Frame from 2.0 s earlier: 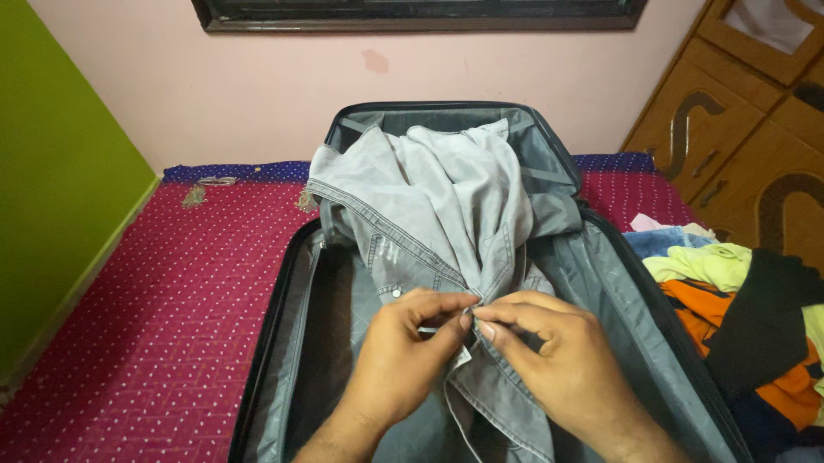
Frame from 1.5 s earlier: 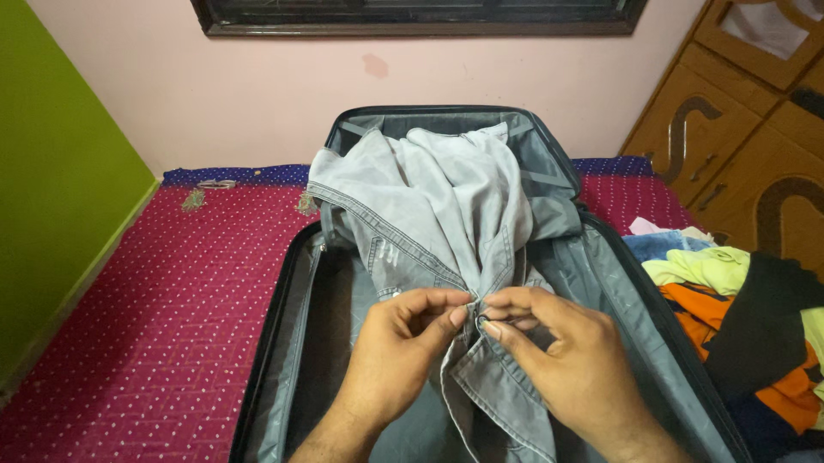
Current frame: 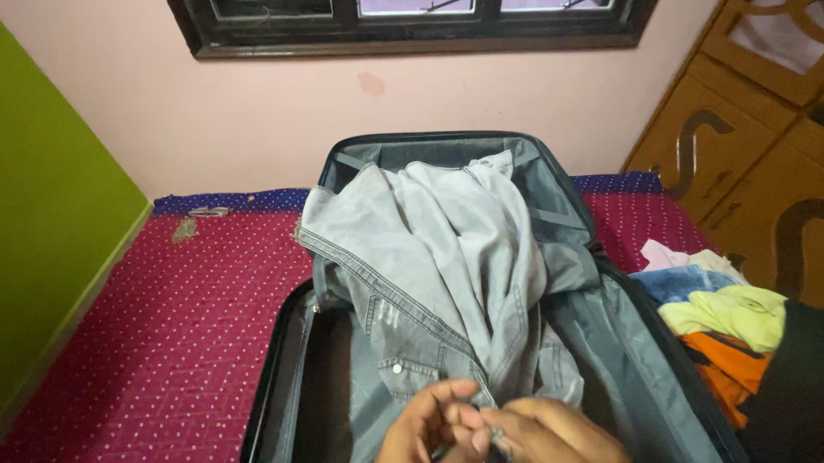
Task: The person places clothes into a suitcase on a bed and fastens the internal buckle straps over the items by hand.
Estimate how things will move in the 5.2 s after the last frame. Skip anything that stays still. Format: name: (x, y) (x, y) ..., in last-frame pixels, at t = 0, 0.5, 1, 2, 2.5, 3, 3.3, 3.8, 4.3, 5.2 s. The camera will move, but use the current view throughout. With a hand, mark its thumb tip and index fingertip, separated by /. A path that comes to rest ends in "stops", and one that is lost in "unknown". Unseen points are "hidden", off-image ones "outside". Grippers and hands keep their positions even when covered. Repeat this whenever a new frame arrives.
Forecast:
light grey denim shirt: (444, 309) (445, 306) (441, 306) (466, 364) (469, 371) (466, 357) (465, 351) (466, 354) stops
right hand: (504, 438)/(487, 414) (491, 440)/(471, 417) (507, 435)/(487, 410) outside/(512, 460) outside outside/(516, 441) (518, 454)/(514, 428) (516, 457)/(508, 431) (518, 459)/(504, 432) (526, 442)/(518, 423)

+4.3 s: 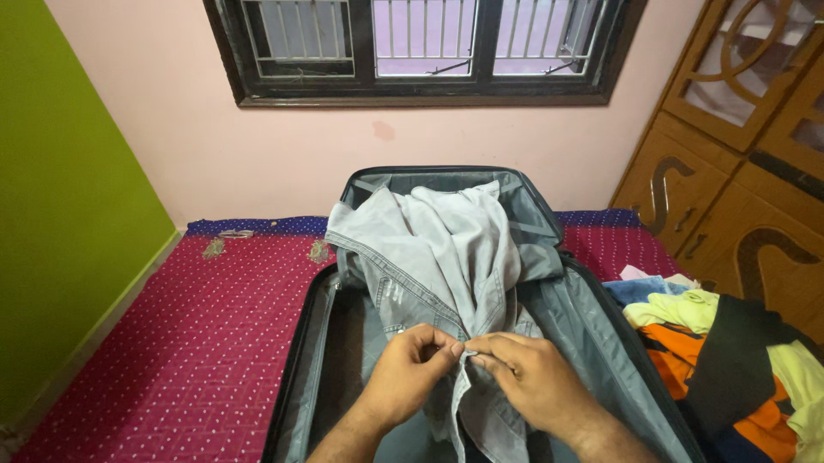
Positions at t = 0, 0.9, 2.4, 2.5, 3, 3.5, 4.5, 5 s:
light grey denim shirt: (448, 298) (447, 298) (444, 299) (445, 300) (448, 312) stops
left hand: (459, 351)/(458, 356) (463, 354)/(466, 345) (457, 358)/(456, 357) (454, 363)/(454, 363) (454, 374)/(463, 360) (460, 380)/(437, 381) (446, 370)/(459, 358) (449, 362)/(450, 354)
right hand: (478, 358)/(470, 344) (484, 347)/(480, 339) (479, 354)/(471, 336) (483, 348)/(472, 330) (493, 369)/(487, 360) (504, 378)/(502, 369) (515, 415)/(501, 411) (505, 371)/(500, 361)

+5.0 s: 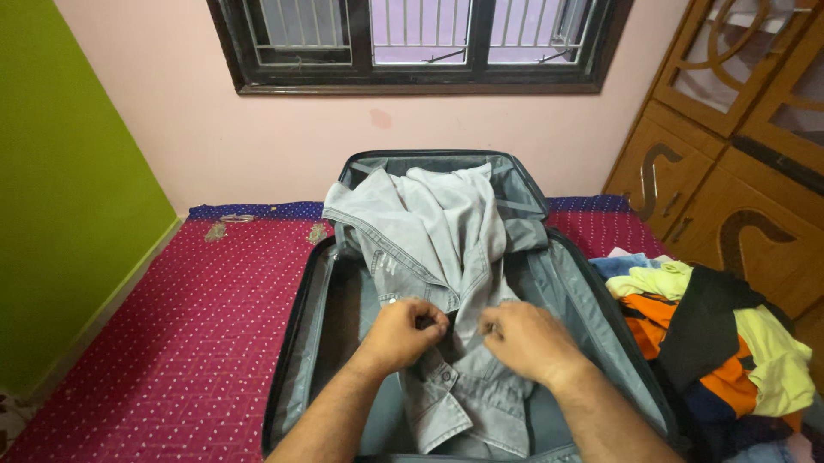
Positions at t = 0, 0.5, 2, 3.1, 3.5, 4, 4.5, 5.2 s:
left hand: (439, 329)/(440, 322) (441, 302)/(444, 296) (459, 327)/(453, 312) (439, 302)/(447, 292) (446, 307)/(448, 282) (444, 304)/(449, 285) (446, 304)/(452, 289) (449, 314)/(453, 286)
right hand: (490, 336)/(487, 327) (490, 293)/(482, 273) (480, 302)/(478, 291) (469, 320)/(472, 305) (466, 317)/(467, 298) (467, 321)/(466, 307) (463, 322)/(467, 309) (462, 323)/(452, 301)

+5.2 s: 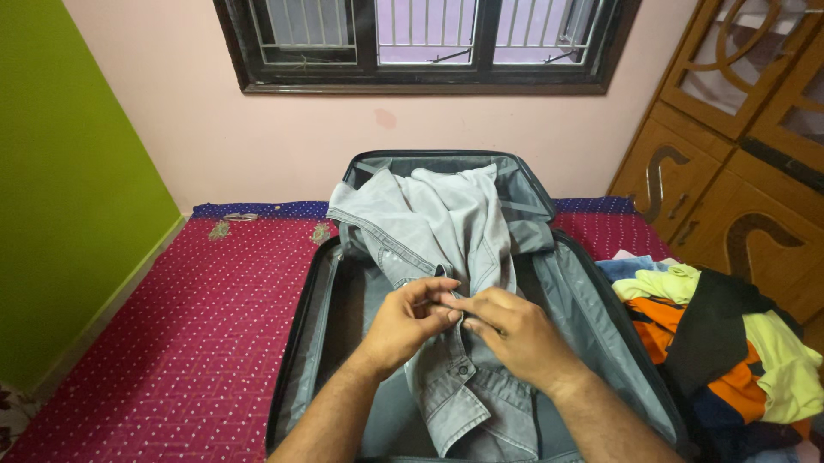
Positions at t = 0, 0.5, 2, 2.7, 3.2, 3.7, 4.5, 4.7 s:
left hand: (452, 316)/(456, 288) (452, 314)/(457, 294) (455, 317)/(458, 297) (456, 317)/(462, 315) (455, 321)/(460, 318) (452, 335)/(468, 321) (442, 330)/(438, 308) (438, 329)/(451, 308)
right hand: (465, 325)/(455, 303) (467, 322)/(472, 312) (472, 328)/(477, 319) (474, 317)/(474, 312) (471, 320)/(469, 313) (514, 297)/(508, 284) (479, 315)/(481, 308) (476, 306)/(475, 297)

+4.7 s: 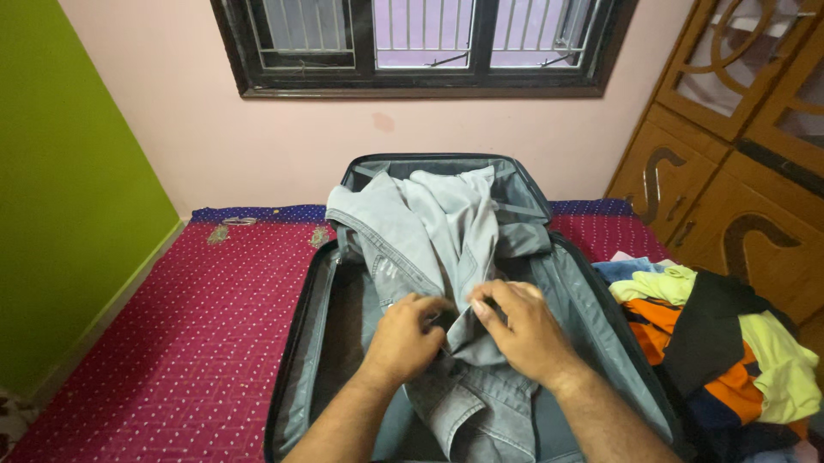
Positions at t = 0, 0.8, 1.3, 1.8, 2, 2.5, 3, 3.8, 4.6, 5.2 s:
left hand: (435, 329)/(449, 308) (447, 311)/(448, 294) (449, 316)/(456, 302) (448, 312)/(452, 302) (449, 315)/(452, 302) (451, 315)/(451, 311) (448, 317)/(454, 319) (439, 307)/(439, 295) (447, 314)/(451, 302) (451, 318)/(456, 310)
right hand: (473, 307)/(472, 297) (461, 323)/(457, 313) (462, 321)/(460, 309) (466, 318)/(460, 306) (466, 319)/(460, 305) (466, 317)/(464, 304) (464, 322)/(463, 310) (461, 328)/(455, 317) (464, 322)/(461, 311) (465, 330)/(460, 321)

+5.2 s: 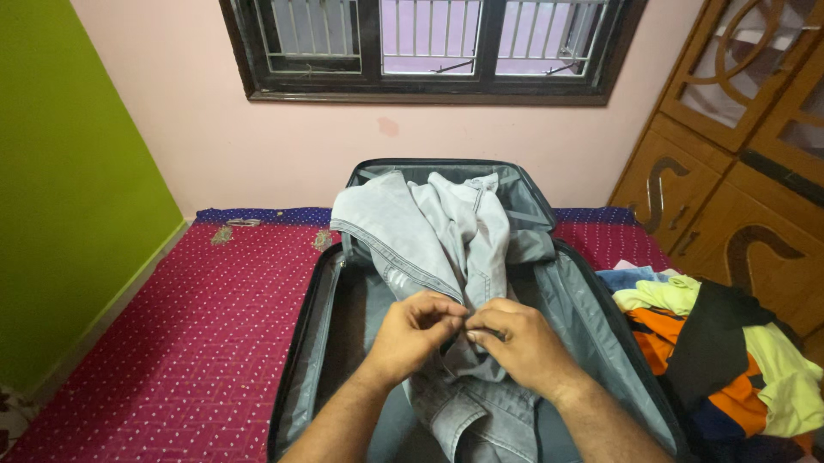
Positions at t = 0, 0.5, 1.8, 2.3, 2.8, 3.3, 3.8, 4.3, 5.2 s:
left hand: (457, 324)/(462, 315) (457, 331)/(459, 315) (451, 317)/(448, 295) (452, 320)/(448, 295) (451, 323)/(449, 293) (455, 326)/(450, 296) (456, 327)/(452, 298) (453, 319)/(445, 299) (457, 325)/(466, 315)
right hand: (472, 335)/(467, 326) (470, 329)/(471, 321) (469, 332)/(474, 324) (469, 334)/(474, 327) (468, 335)/(449, 312) (467, 334)/(468, 324) (469, 333)/(469, 325) (473, 328)/(467, 317) (474, 322)/(478, 314)

